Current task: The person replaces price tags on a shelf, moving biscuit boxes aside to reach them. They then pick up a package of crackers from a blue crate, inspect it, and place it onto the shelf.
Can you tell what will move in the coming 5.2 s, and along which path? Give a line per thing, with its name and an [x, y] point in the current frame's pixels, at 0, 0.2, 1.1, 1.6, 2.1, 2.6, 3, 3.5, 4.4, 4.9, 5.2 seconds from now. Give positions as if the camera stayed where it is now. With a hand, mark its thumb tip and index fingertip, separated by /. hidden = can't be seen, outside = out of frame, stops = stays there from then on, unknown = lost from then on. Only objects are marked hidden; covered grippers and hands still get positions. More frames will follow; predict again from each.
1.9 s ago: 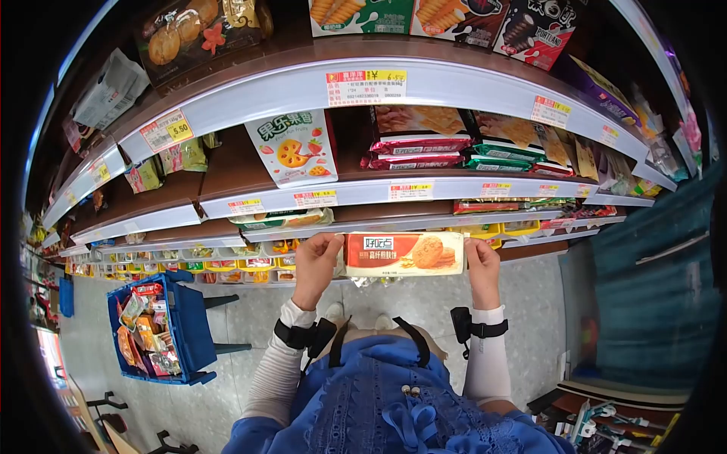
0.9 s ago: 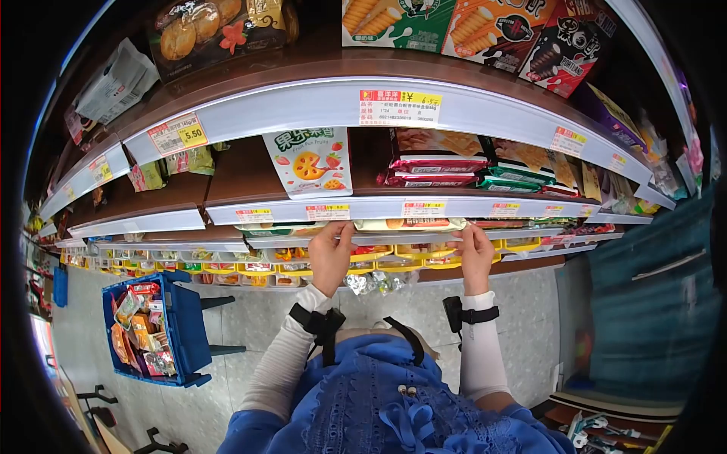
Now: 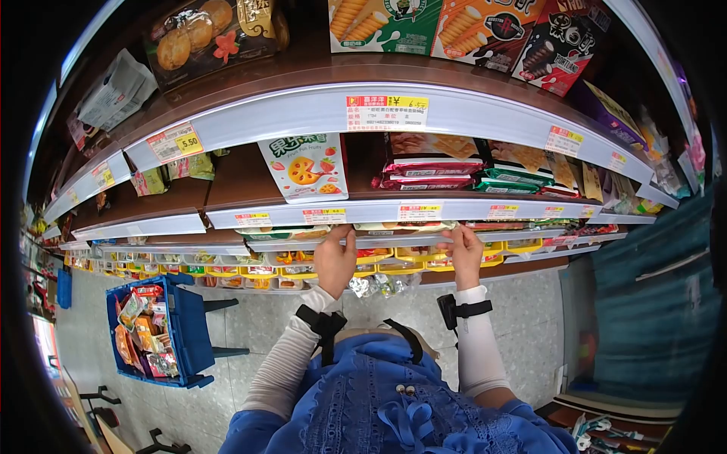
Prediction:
left hand: [351, 233]/[349, 229] [352, 235]/[350, 230] [359, 249]/[350, 225] [363, 265]/[361, 242] [377, 317]/[381, 305] [354, 332]/[362, 319] [267, 350]/[272, 337] [235, 360]/[238, 345] [240, 419]/[246, 408] [203, 414]/[209, 404] [165, 378]/[169, 369]
right hand: [456, 227]/[450, 225] [456, 227]/[450, 226] [450, 240]/[456, 222] [460, 260]/[461, 243] [465, 297]/[461, 286] [442, 320]/[439, 309] [359, 351]/[358, 338] [296, 388]/[297, 375] [267, 452]/[269, 442] [224, 444]/[226, 436] [175, 402]/[177, 395]

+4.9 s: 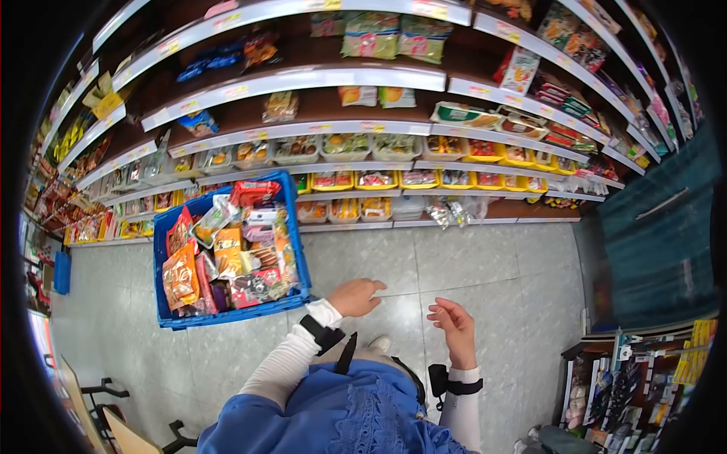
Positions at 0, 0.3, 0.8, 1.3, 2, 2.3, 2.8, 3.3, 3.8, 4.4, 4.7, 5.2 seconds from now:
red and orange cracker pack: [256, 192] [256, 192] [256, 192] [256, 190] [258, 194] [250, 221] [249, 231] [261, 229] [265, 245] [380, 275] [442, 282] [490, 263]
left hand: [379, 301]/[382, 287] [292, 280]/[297, 270] [237, 259]/[241, 254] [235, 199]/[233, 191] [232, 193]/[231, 193] [217, 209]/[217, 208] [200, 242]/[200, 233] [196, 226]/[210, 216] [210, 227]/[213, 235] [327, 238]/[323, 257] [403, 249]/[399, 266] [474, 223]/[470, 237]
right hand: [440, 310]/[436, 301] [341, 289]/[340, 282] [263, 276]/[263, 270] [263, 273]/[263, 266] [264, 266]/[263, 261] [264, 238]/[272, 235] [261, 241]/[273, 231] [246, 244]/[275, 219] [262, 261]/[286, 240] [433, 281]/[428, 275] [504, 289]/[498, 283] [543, 273]/[538, 266]

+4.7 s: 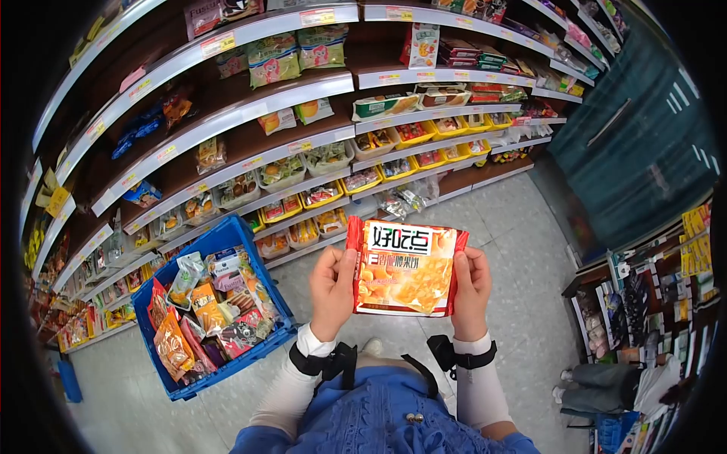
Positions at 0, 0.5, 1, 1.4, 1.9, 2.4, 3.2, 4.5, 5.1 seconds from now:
red and orange cracker pack: [404, 269] [452, 231] [474, 142] [501, 124] [522, 95] [529, 76] [510, 67] [505, 68] [510, 62]
left hand: [350, 250]/[352, 268] [413, 203]/[414, 217] [447, 117]/[447, 127] [483, 103]/[479, 107] [512, 80]/[508, 84] [523, 70]/[518, 68] [527, 80]/[525, 70] [521, 83]/[518, 71] [521, 80]/[518, 68]
right hand: [462, 255]/[455, 251] [500, 226]/[493, 222] [506, 147]/[503, 142] [526, 131]/[524, 128] [539, 100]/[538, 99] [544, 80]/[541, 78] [522, 58]/[519, 55] stops

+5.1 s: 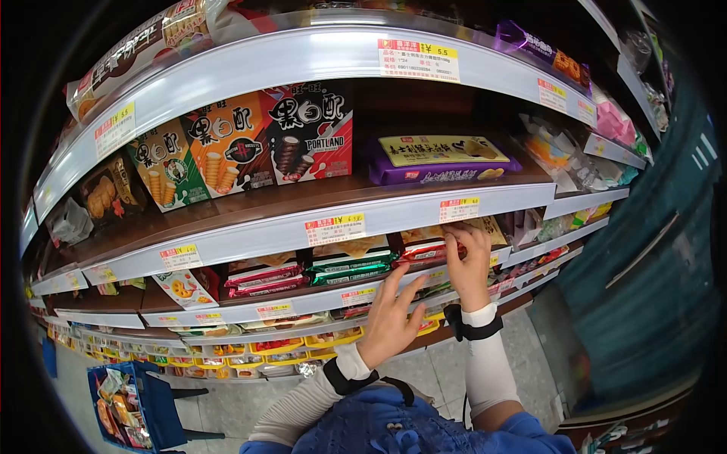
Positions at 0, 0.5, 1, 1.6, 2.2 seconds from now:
left hand: [422, 307]/[422, 276] [421, 315]/[426, 285] [328, 392]/[342, 377] [199, 408]/[205, 395] [205, 433]/[211, 421]
right hand: [451, 237]/[449, 230] [449, 267]/[446, 259] [396, 338]/[395, 331] [234, 402]/[233, 392] [222, 451]/[221, 440]

